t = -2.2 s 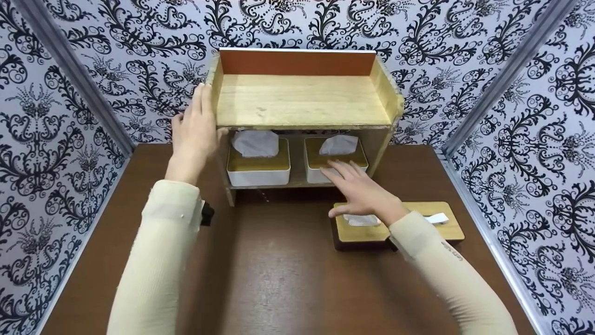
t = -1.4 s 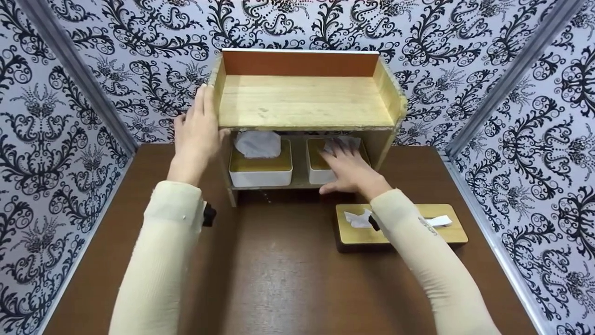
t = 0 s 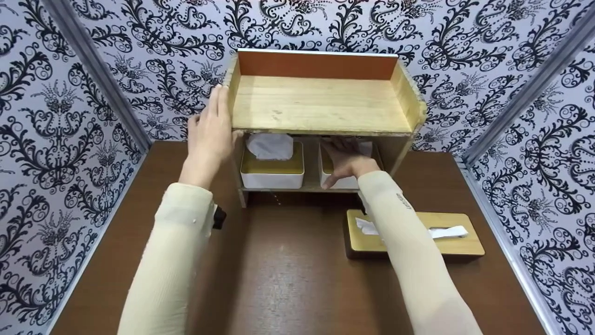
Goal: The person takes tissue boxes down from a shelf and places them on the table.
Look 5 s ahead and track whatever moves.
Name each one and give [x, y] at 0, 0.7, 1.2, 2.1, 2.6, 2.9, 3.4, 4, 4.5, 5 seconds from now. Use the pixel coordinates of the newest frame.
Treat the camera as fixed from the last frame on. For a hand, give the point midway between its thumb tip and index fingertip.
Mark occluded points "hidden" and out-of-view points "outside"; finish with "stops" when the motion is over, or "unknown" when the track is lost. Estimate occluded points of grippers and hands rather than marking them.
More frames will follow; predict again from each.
white tissue box with wooden lid: [350, 164] [350, 164] [350, 164] [350, 166] [352, 173] [352, 180] [351, 193] [338, 209] [323, 221] [314, 229]
right hand: [323, 165] [323, 165] [324, 163] [323, 166] [323, 173] [323, 182] [322, 195] [307, 212] [292, 224] [283, 231]

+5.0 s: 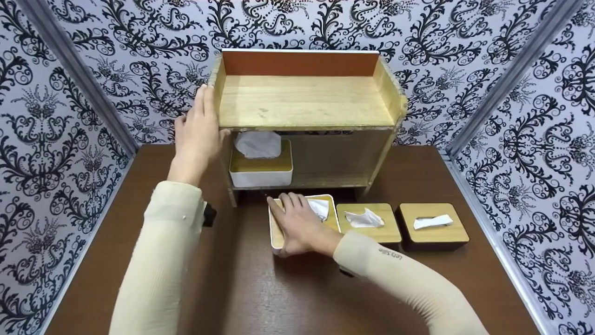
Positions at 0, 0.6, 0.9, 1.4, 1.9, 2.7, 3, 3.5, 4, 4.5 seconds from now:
right hand: [274, 227] [273, 232] [273, 233] [274, 233] [274, 233] [280, 230] [303, 217] [353, 202] [380, 185] [394, 158]

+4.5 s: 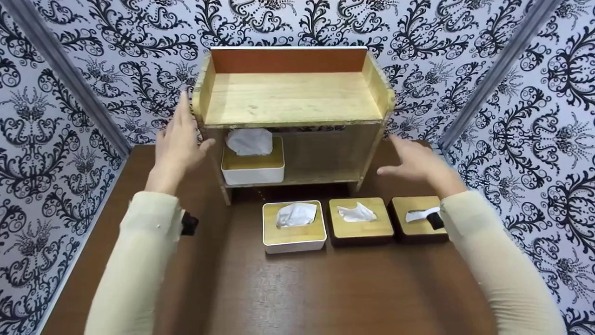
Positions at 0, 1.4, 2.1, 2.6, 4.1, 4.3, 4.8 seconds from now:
left hand: [201, 118] [292, 186] [297, 158] [291, 154] [278, 162] stops
right hand: [383, 152] [374, 98] stops

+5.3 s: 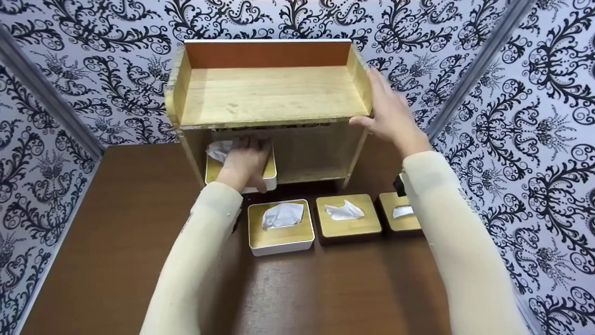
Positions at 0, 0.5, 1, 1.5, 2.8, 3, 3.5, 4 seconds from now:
white tissue box with wooden lid: [241, 166] [242, 172] [242, 183] [227, 198] [192, 227] [192, 231] [197, 234] [199, 235]
left hand: [270, 168] [273, 175] [275, 186] [262, 200] [226, 226] [226, 229] [230, 234] [230, 235]

